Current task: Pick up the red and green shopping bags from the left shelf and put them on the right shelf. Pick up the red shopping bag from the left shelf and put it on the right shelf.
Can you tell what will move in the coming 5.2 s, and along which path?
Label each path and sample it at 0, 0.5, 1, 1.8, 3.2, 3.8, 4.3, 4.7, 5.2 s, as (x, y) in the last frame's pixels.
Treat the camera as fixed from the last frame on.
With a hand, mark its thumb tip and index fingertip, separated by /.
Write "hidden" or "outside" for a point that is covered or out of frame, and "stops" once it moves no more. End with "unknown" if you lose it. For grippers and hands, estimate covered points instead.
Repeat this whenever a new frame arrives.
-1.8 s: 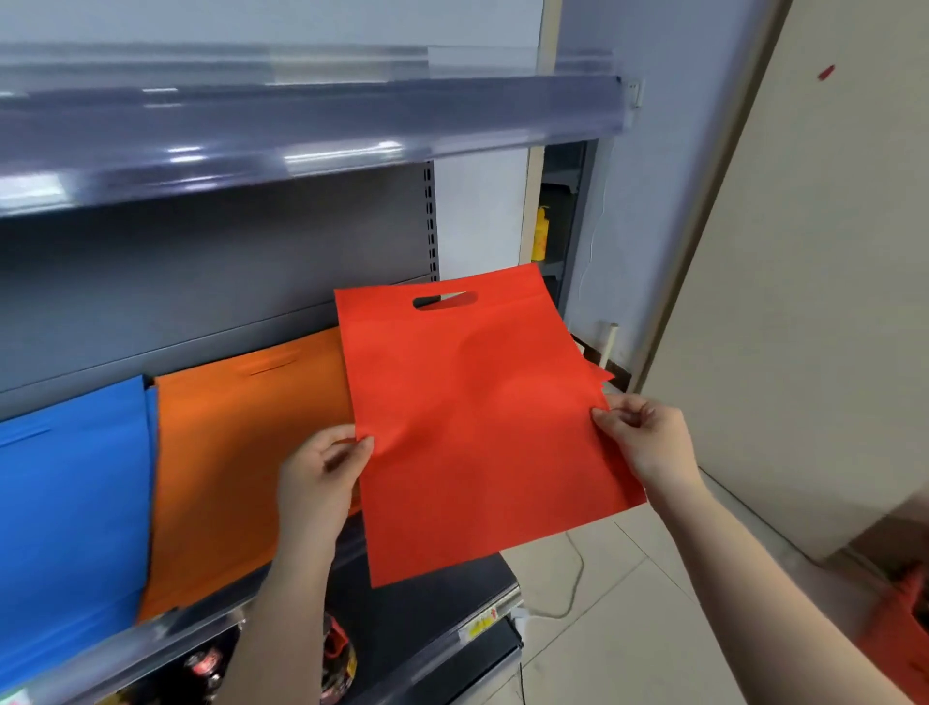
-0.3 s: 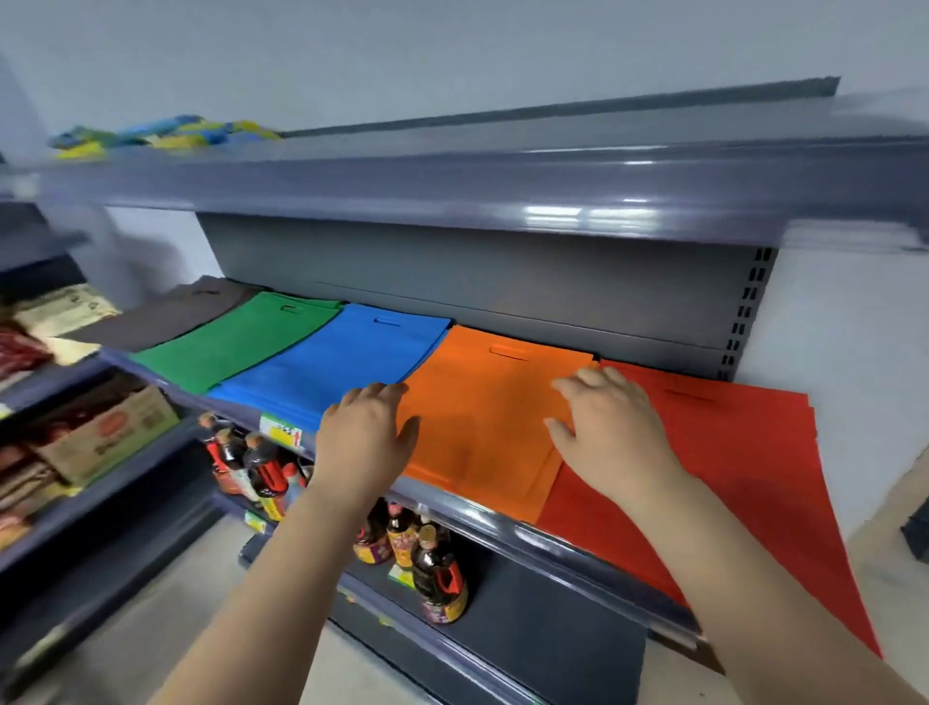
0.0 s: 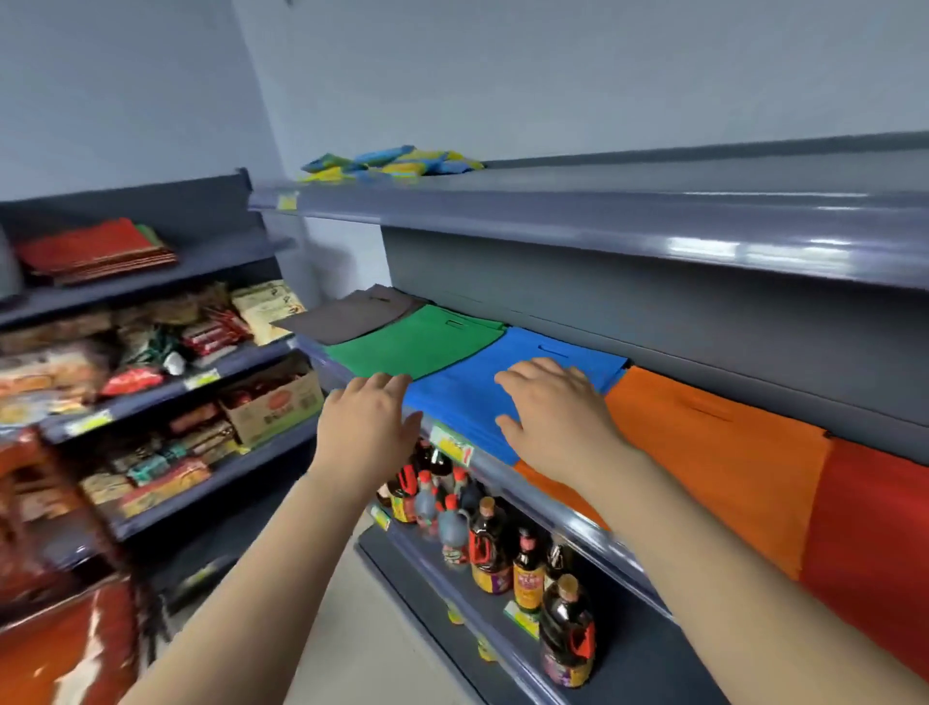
red shopping bags: (84, 244) (84, 244) (84, 244) (84, 244) (73, 231) (82, 234) (73, 227) (77, 237) (71, 250)
left hand: (420, 403)/(408, 365) (149, 354)/(136, 329) (86, 313)/(69, 297) (48, 273)/(28, 256) (64, 251)/(55, 248) (69, 261)/(65, 257) (39, 233)/(38, 231) (10, 241)/(30, 255) (43, 275)/(36, 259)
right hand: (491, 405)/(490, 369) (212, 346)/(214, 322) (136, 294)/(129, 278) (82, 270)/(72, 252) (102, 241)/(114, 248) (127, 227)/(137, 239) (109, 236)/(110, 238) (120, 243)/(112, 241) (104, 256)/(116, 250)

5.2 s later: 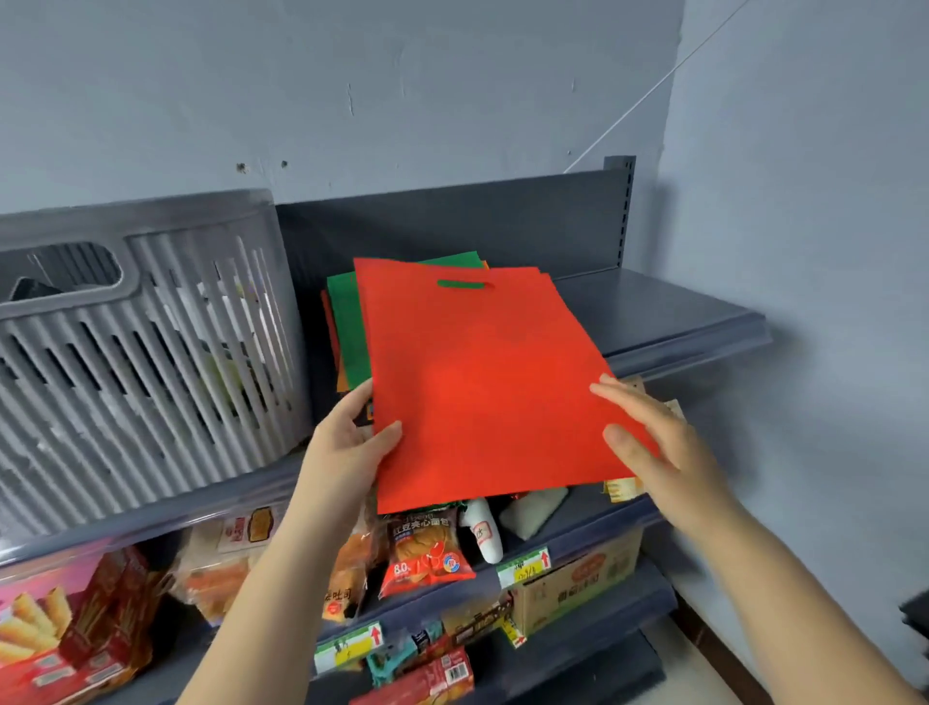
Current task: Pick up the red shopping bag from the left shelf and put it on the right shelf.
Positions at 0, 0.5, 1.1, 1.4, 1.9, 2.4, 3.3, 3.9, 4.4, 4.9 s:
red shopping bags: (486, 378) (633, 465) outside hidden hidden hidden hidden hidden hidden hidden
left hand: (401, 419)/(393, 373) (493, 501)/(508, 472) outside outside unknown
right hand: (589, 427)/(577, 382) (775, 544)/(752, 528) outside unknown

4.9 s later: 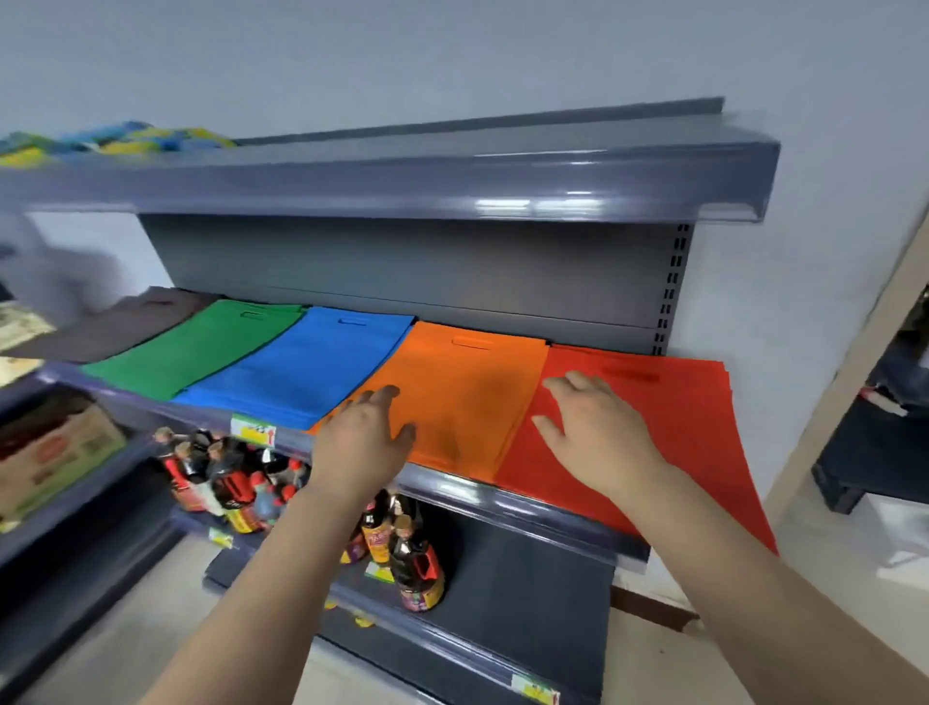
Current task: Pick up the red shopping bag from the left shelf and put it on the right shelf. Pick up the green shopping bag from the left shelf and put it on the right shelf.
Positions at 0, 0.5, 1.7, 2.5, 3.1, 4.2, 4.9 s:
left hand: (413, 416)/(394, 377) outside outside outside outside outside outside
right hand: (530, 404)/(540, 375) (59, 396)/(73, 365) outside outside outside outside outside

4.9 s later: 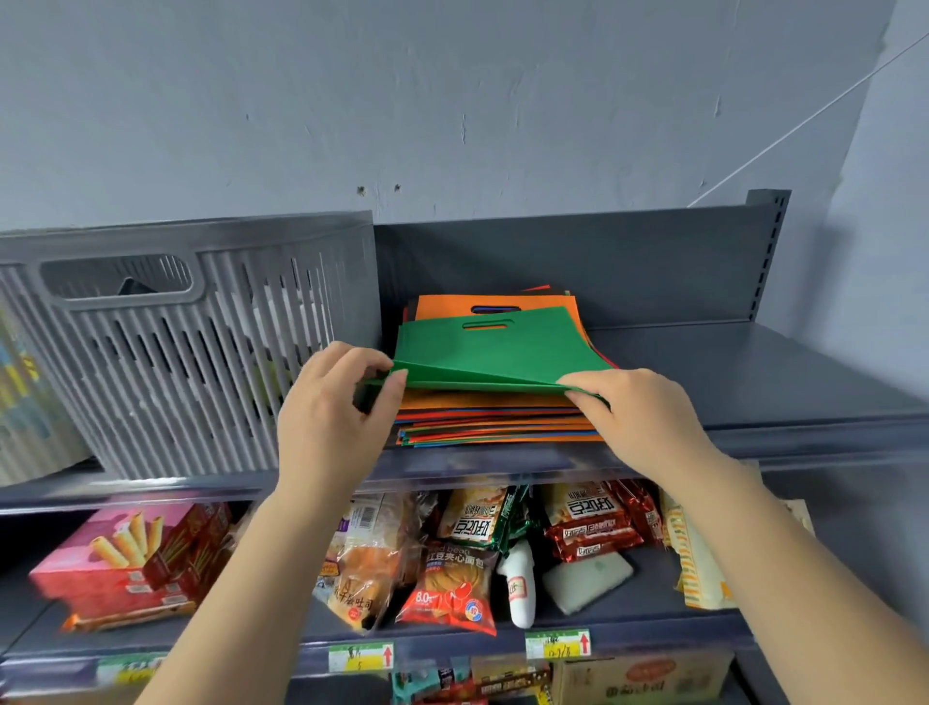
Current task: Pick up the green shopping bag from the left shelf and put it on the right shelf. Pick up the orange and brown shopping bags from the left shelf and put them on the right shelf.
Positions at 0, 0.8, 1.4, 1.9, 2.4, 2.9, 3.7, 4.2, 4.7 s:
green shopping bags: (493, 350) (504, 557) outside hidden hidden hidden hidden hidden hidden
left hand: (397, 365)/(385, 369) (389, 622)/(391, 539) outside unknown
right hand: (566, 378)/(548, 364) (695, 700)/(715, 577) outside unknown

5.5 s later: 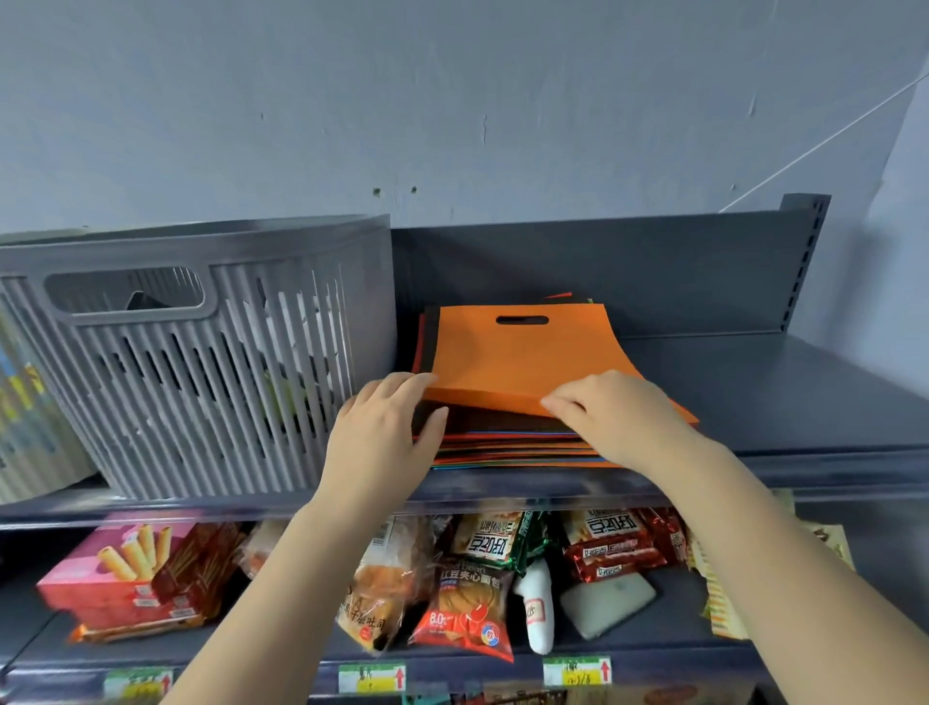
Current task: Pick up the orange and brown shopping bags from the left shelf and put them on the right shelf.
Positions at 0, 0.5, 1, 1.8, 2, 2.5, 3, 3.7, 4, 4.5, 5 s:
orange shopping bag: (530, 356) (544, 357) (539, 358) (591, 311) (580, 309) (574, 324) (562, 342) (569, 392) (572, 432) (573, 478) (589, 594)
brown shopping bags: (486, 420) (486, 420) (506, 410) (522, 348) (520, 350) (518, 359) (504, 362) (419, 397) (413, 424) (414, 458) (417, 525)
left hand: (442, 407)/(427, 381) (475, 440)/(465, 415) (439, 389)/(448, 388) (444, 404)/(425, 361) (471, 418)/(467, 384) (461, 381)/(465, 380) (449, 383)/(467, 375) (369, 404)/(392, 430) (430, 484)/(428, 485) (443, 572)/(417, 513) outside/(392, 668)
right hand: (539, 394)/(552, 421) (612, 364)/(621, 390) (631, 361)/(630, 384) (631, 360)/(658, 401) (631, 354)/(656, 393) (625, 357)/(657, 392) (611, 369)/(632, 396) (619, 478)/(603, 451) (629, 563)/(589, 504) (537, 652)/(522, 594) outside

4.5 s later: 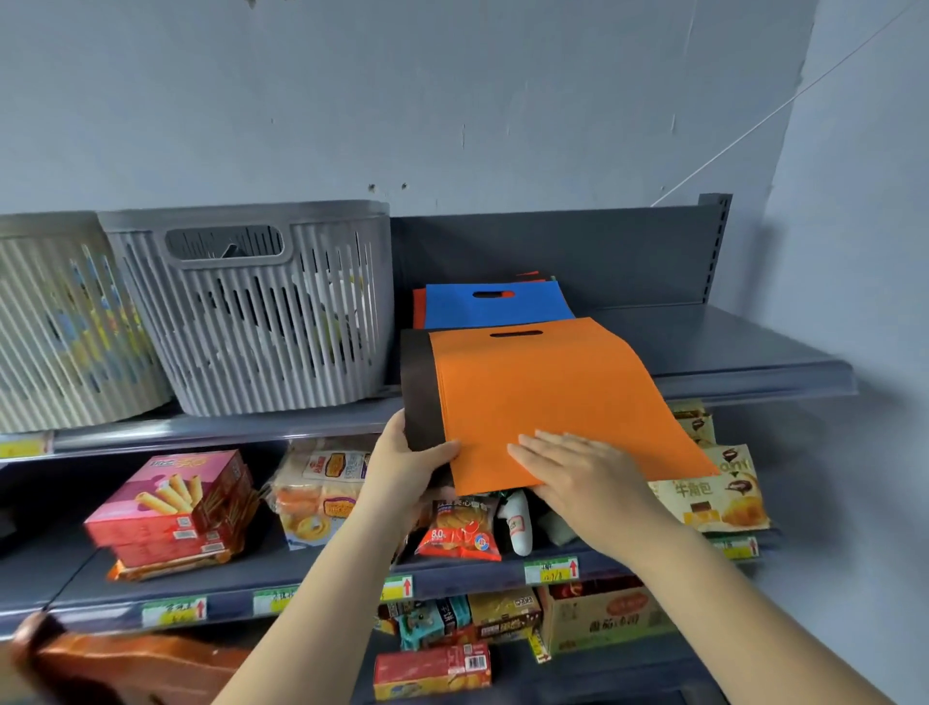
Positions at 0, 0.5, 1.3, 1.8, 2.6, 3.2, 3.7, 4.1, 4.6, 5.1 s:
orange shopping bag: (544, 400) (563, 499) outside outside hidden hidden hidden hidden hidden hidden
brown shopping bags: (421, 392) (423, 451) (654, 525) (902, 587) outside stops
left hand: (458, 441)/(435, 410) (450, 580)/(425, 509) outside/(709, 657) outside outside unknown
right hand: (525, 492)/(513, 456) (670, 558)/(660, 538) outside unknown

